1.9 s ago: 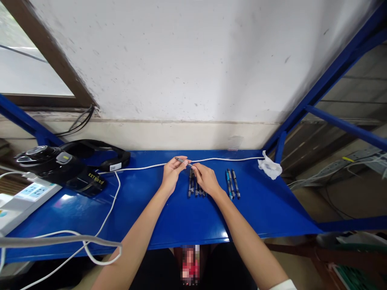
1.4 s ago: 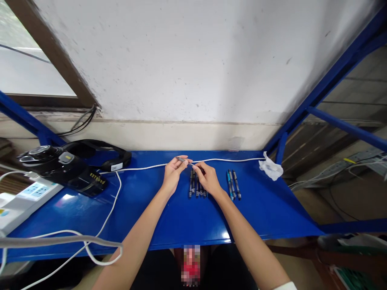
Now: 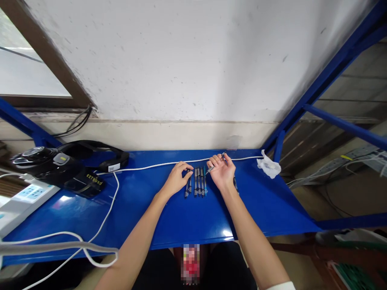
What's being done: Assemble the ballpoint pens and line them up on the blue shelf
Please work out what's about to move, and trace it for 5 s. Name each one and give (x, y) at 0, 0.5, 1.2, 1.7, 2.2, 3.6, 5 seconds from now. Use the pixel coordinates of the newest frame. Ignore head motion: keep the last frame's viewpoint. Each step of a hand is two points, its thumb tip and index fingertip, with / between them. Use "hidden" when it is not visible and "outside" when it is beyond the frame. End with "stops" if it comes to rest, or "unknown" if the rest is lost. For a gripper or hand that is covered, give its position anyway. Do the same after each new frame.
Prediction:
dark grey ballpoint pen: (215, 165) (218, 167) (216, 168) (218, 168) (250, 176) (236, 184) (236, 184)
dark grey ballpoint pen: (187, 185) (184, 184) (178, 180) (183, 166) (185, 163) (186, 166) (190, 167)
left hand: (193, 172)/(195, 171) (186, 172)/(190, 168) (188, 172)/(189, 166) (173, 157)/(173, 154) (174, 157)/(174, 153) (187, 167)/(187, 163) (187, 162)/(183, 163)
right hand: (225, 152)/(223, 161) (231, 153)/(226, 166) (227, 152)/(227, 166) (227, 153)/(228, 167) (248, 175)/(241, 170) (200, 173)/(196, 171) (195, 172)/(191, 169)

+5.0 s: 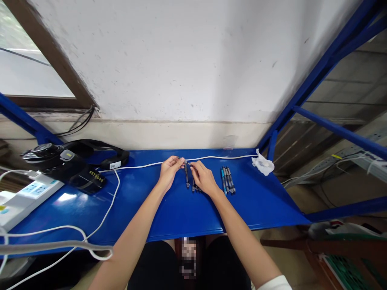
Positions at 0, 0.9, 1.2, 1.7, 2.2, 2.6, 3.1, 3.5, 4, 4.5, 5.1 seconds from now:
left hand: (184, 159)/(181, 161) (189, 161)/(184, 166) (189, 160)/(183, 166) (182, 156)/(179, 162) (191, 163)/(190, 162) stops

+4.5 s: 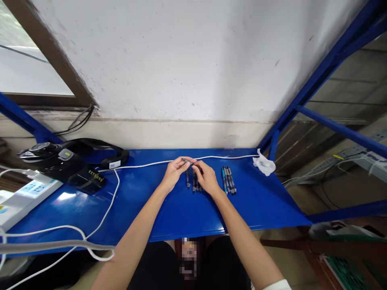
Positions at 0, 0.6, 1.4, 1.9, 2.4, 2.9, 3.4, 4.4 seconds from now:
dark grey ballpoint pen: (191, 163) (190, 163) (207, 165) (216, 168) (216, 165) (243, 174) (234, 180) (235, 178)
dark grey ballpoint pen: (187, 177) (187, 177) (187, 177) (187, 177) (183, 174) (182, 164) (181, 160) (185, 150)
left hand: (190, 163)/(192, 160) (190, 162)/(191, 161) (182, 156)/(185, 157) (188, 169)/(180, 173) (186, 169)/(182, 173) (183, 156)/(182, 165) (182, 155)/(185, 159) (183, 153)/(183, 157)
right hand: (193, 167)/(191, 167) (193, 166)/(191, 172) (212, 153)/(211, 157) (228, 158)/(227, 167) (227, 155)/(227, 165) (240, 175)/(236, 170) (229, 186)/(230, 173) (177, 164)/(179, 154)

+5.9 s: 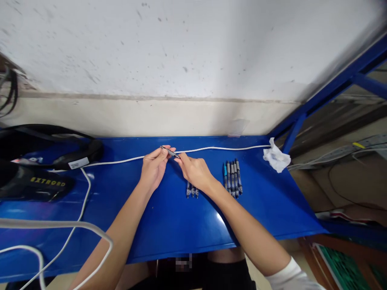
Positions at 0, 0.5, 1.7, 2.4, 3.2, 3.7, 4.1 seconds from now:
left hand: (168, 150)/(168, 148) (168, 149)/(169, 149) (171, 152)/(171, 150) (177, 154)/(176, 150) (179, 156)/(176, 152) (177, 155)/(175, 154) (170, 150)/(169, 152)
right hand: (176, 161)/(179, 160) (177, 160)/(181, 159) (177, 160)/(180, 161) (179, 159)/(182, 158) (182, 156)/(183, 157) (179, 157)/(182, 155) (181, 156)/(183, 154)

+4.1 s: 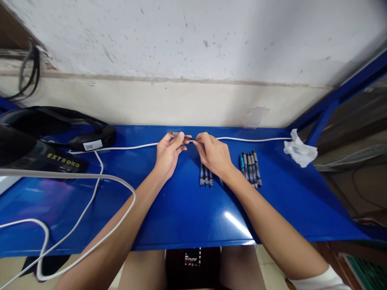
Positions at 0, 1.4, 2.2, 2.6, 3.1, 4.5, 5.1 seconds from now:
dark grey ballpoint pen: (185, 139) (189, 139) (187, 139) (186, 138) (187, 138) (223, 144) (224, 148)
dark grey ballpoint pen: (202, 173) (202, 173) (202, 173) (202, 173) (202, 173) (202, 169) (195, 158)
left hand: (185, 134)/(183, 137) (194, 141)/(192, 137) (191, 140)/(190, 136) (190, 140)/(189, 136) (189, 138)/(188, 135) (211, 169)/(209, 157) (198, 160)/(205, 152)
right hand: (195, 142)/(196, 141) (194, 144)/(196, 146) (194, 143)/(193, 142) (195, 143)/(193, 143) (193, 144)/(194, 144) (235, 115)/(230, 136) (240, 121)/(237, 139)

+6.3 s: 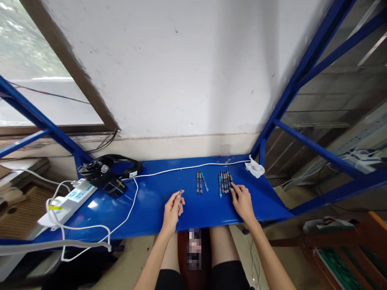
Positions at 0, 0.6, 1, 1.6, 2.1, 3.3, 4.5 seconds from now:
dark grey ballpoint pen: (180, 202) (179, 205) (186, 205) (190, 203) stops
left hand: (182, 195)/(184, 191) (179, 197)/(182, 191) (178, 197)/(179, 195) (190, 204)/(191, 201) stops
right hand: (232, 189)/(231, 183) (229, 192)/(228, 185) (229, 193)/(229, 186) (200, 208)/(195, 205) stops

